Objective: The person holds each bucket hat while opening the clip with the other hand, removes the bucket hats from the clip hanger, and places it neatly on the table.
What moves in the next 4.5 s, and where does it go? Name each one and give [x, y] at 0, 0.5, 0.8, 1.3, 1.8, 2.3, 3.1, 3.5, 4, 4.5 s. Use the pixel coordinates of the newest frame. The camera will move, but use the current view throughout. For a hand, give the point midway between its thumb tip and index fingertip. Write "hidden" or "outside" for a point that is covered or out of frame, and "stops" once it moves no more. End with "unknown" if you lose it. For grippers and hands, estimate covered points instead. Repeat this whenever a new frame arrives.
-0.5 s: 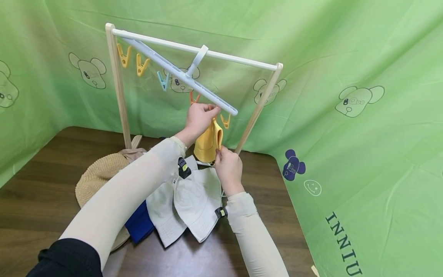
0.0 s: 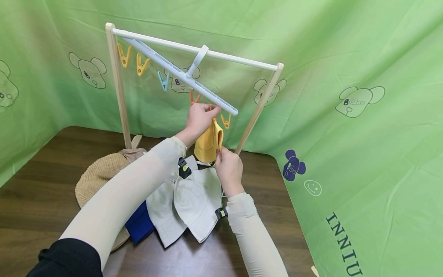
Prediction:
yellow bucket hat: [208, 142] [209, 143] [209, 143] [210, 143] [212, 143] [214, 144] [216, 144] [216, 146] [217, 147] [221, 147]
right hand: [230, 153] [231, 155] [231, 155] [231, 155] [234, 157] [235, 156] [238, 157] [239, 157] [243, 159] [248, 161]

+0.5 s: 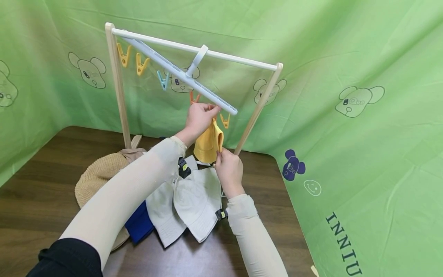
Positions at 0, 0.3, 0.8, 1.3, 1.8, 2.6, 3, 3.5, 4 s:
yellow bucket hat: [208, 142] [209, 142] [210, 143] [212, 143] [213, 143] [216, 144] [215, 145] [217, 147] [220, 147]
right hand: [230, 154] [230, 154] [231, 155] [234, 157] [234, 156] [237, 157] [239, 157] [243, 159] [248, 161]

